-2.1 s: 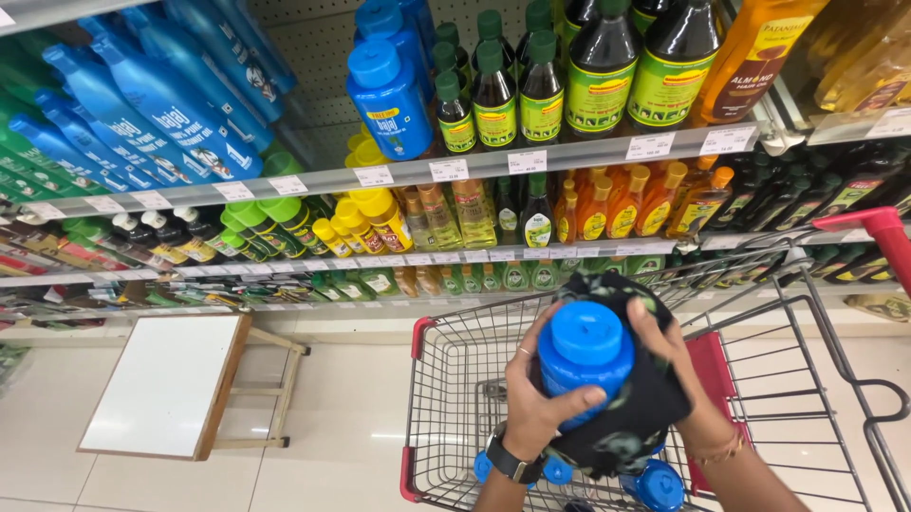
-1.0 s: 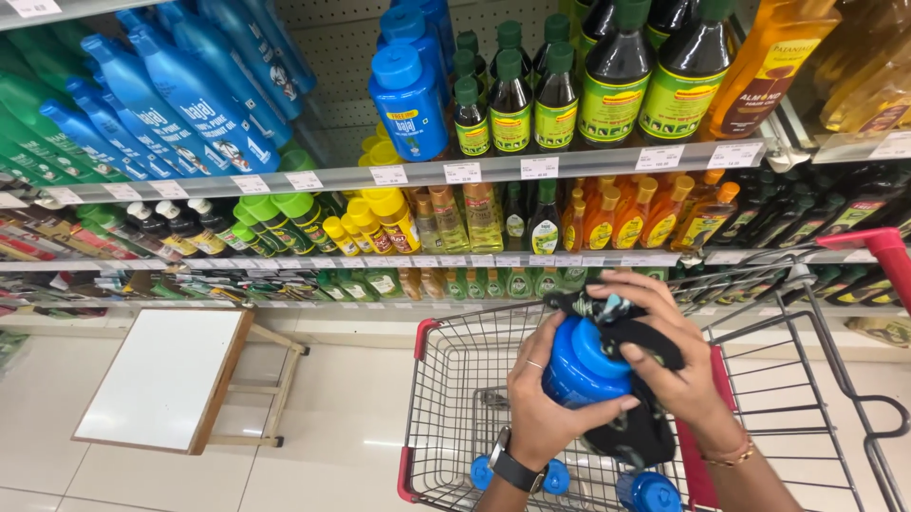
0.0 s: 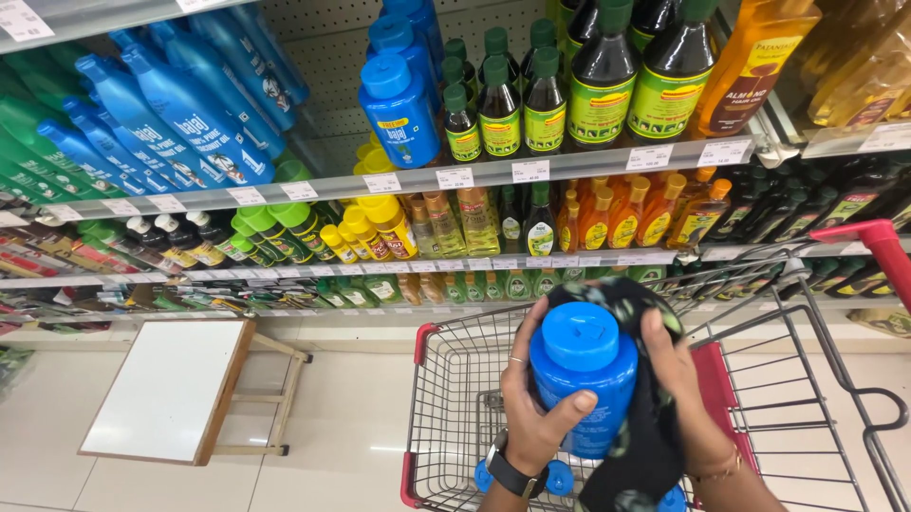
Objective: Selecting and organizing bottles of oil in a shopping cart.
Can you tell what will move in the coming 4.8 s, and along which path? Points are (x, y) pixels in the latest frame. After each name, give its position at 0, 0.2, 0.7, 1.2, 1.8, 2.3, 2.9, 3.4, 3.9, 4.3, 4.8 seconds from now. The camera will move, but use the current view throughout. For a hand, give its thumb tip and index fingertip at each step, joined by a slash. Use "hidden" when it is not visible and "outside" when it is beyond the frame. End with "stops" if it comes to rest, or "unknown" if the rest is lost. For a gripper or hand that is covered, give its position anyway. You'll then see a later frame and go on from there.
large blue coconut oil jar: (584, 373) (566, 354) (571, 347) (500, 334) (365, 245) (321, 106) (349, 72) (348, 67) (323, 105) (323, 105) hidden
black patterned cloth: (641, 405) (638, 437) (624, 433) (575, 437) (522, 373) stops
left hand: (587, 392)/(543, 301) (525, 374)/(504, 284) (615, 385)/(558, 337) (526, 382)/(493, 326) (397, 284)/(317, 232) (354, 135)/(318, 102) (380, 104)/(342, 73) (376, 99)/(337, 74) (332, 174)/(310, 137) (444, 345)/(449, 326) (550, 447)/(546, 438)
right hand: (649, 321)/(614, 298) (633, 326)/(581, 333) (615, 335)/(567, 348) (555, 365)/(562, 341) (374, 289)/(423, 219) (328, 150)/(353, 94) (346, 146)/(343, 101) (362, 153)/(354, 101) (336, 191)/(335, 156) (442, 353)/(447, 333) (554, 456)/(559, 447)

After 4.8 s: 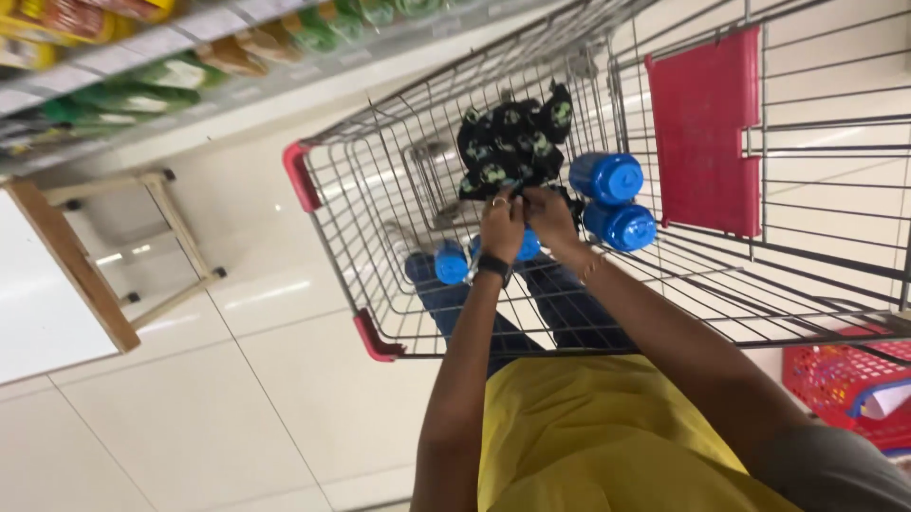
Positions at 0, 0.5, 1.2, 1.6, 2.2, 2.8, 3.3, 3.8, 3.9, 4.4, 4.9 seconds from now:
large blue coconut oil jar: (605, 176) (605, 176) (605, 176) (582, 172) (575, 179) (556, 192) (525, 198) (426, 211) (407, 215) (311, 256) (111, 297)
black patterned cloth: (512, 145) (514, 134) (587, 178) (633, 191) (640, 206) (604, 214) (564, 264) hidden hidden hidden hidden
left hand: (519, 197)/(511, 187) (524, 207)/(507, 196) (588, 204)/(589, 189) (578, 192)/(572, 174) (566, 219)/(557, 186) (548, 208)/(535, 162) (532, 222)/(510, 154) (483, 230)/(418, 179) (463, 231)/(394, 180) (399, 249)/(276, 231) (235, 304)/outside
right hand: (523, 204)/(527, 191) (525, 162)/(531, 169) (570, 168)/(563, 171) (600, 177)/(606, 151) (597, 208)/(578, 194) (574, 211)/(553, 190) (550, 229)/(528, 202) (490, 267)/(466, 204) (466, 274)/(450, 193) (392, 232)/(385, 185) (146, 162)/(189, 165)

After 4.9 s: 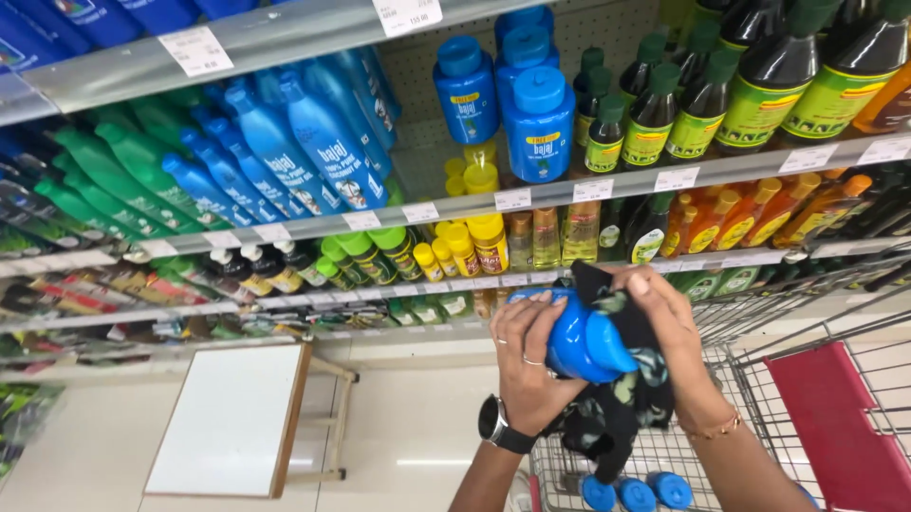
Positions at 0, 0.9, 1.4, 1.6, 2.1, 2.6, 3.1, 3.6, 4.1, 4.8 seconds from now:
large blue coconut oil jar: (574, 334) (533, 317) (535, 328) (546, 354) (532, 343) (529, 354) (528, 353) (527, 369) (527, 384) (525, 347)
black patterned cloth: (621, 373) (555, 367) (565, 408) (582, 417) (558, 408) (565, 416) (562, 415) (568, 401) (578, 410) (570, 416)
left hand: (601, 362)/(559, 303) (528, 346)/(503, 284) (558, 364)/(519, 280) (561, 420)/(536, 285) (560, 362)/(518, 285) (504, 329)/(514, 287) (512, 335)/(515, 292) (552, 347)/(505, 303) (532, 375)/(512, 308) (550, 380)/(482, 303)
right hand: (633, 289)/(617, 300) (534, 353)/(553, 333) (590, 355)/(590, 346) (619, 350)/(610, 341) (562, 358)/(600, 326) (588, 339)/(605, 304) (591, 325)/(593, 319) (549, 349)/(574, 317) (580, 326)/(570, 326) (594, 345)/(592, 319)

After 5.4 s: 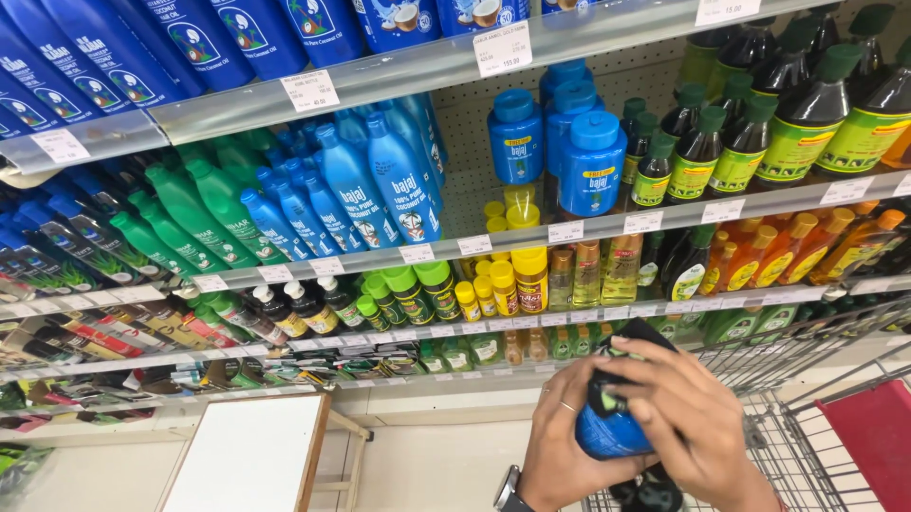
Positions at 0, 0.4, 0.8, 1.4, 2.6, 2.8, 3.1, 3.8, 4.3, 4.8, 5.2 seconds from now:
large blue coconut oil jar: (615, 420) (604, 397) (564, 367) (595, 376) (582, 372) (582, 376) (586, 363) (589, 347) (545, 258) (530, 172) (522, 168)
black patterned cloth: (633, 398) (642, 433) (590, 400) (629, 396) (600, 464) stops
left hand: (649, 458)/(598, 358) (643, 436)/(572, 338) (588, 399)/(552, 340) (614, 416)/(555, 363) (573, 418)/(539, 335) (561, 418)/(534, 325) (590, 404)/(528, 305) (605, 376)/(538, 310) (567, 290)/(497, 236) (535, 204)/(496, 147) (523, 199)/(494, 147)
right hand: (633, 399)/(618, 382) (669, 343)/(635, 334) (598, 412)/(608, 355) (690, 387)/(657, 366) (625, 412)/(631, 332) (607, 429)/(628, 320) (605, 419)/(640, 310) (597, 398)/(641, 306) (528, 303)/(589, 243) (515, 213)/(555, 147) (512, 207)/(539, 143)

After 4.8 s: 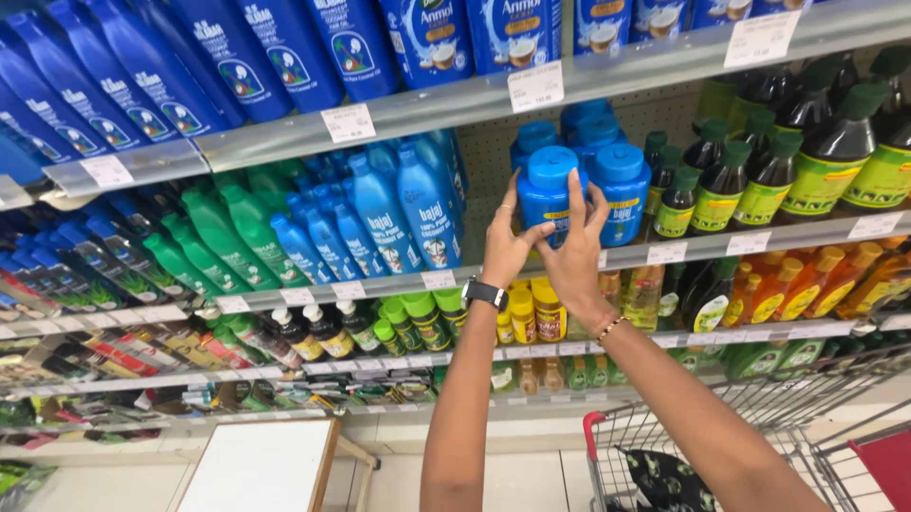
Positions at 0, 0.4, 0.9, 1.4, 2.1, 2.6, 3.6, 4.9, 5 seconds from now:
large blue coconut oil jar: (551, 196) (541, 192) (541, 191) (542, 180) (538, 176) (537, 186) stops
black patterned cloth: (668, 482) (668, 482) (668, 482) (668, 482) (668, 482) (668, 482) (665, 482) outside outside
left hand: (554, 227)/(516, 171) (541, 222)/(513, 171) (535, 219)/(500, 176) (535, 215)/(506, 175) (533, 210)/(503, 186) (554, 250)/(529, 218) outside/(649, 483) outside outside
right hand: (534, 235)/(576, 173) (531, 229)/(560, 168) (542, 238)/(550, 208) (544, 238)/(542, 212) (543, 241)/(535, 204) (562, 265)/(563, 234) (673, 508)/(680, 488) outside outside

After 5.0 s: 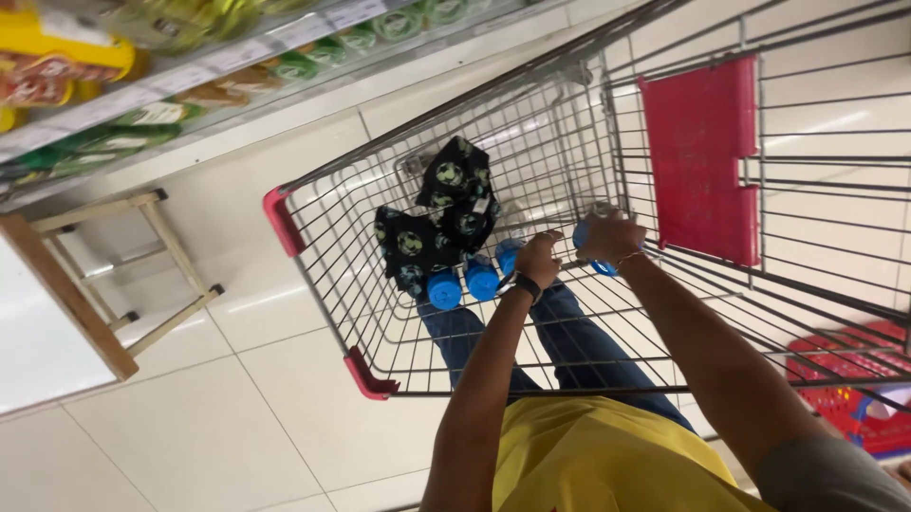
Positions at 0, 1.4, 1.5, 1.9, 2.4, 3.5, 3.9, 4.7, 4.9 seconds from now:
large blue coconut oil jar: (601, 243) (368, 279) (336, 290) (170, 352) (81, 427) outside outside outside outside
black patterned cloth: (440, 218) (457, 164) (450, 178) (421, 187) (367, 237) (249, 388) (317, 362) (307, 234) (288, 221)
left hand: (560, 256)/(558, 235) (430, 285)/(362, 242) (409, 293)/(338, 250) (308, 296)/(172, 240) (280, 383)/(104, 354) (156, 409)/outside outside outside outside
right hand: (584, 260)/(590, 216) (469, 204)/(464, 193) (469, 187)/(463, 185) (414, 281)/(407, 241) (310, 349)/(256, 279) (143, 431)/(125, 447) (244, 450)/(251, 312) (317, 323)/(297, 230) (365, 310)/(284, 219)

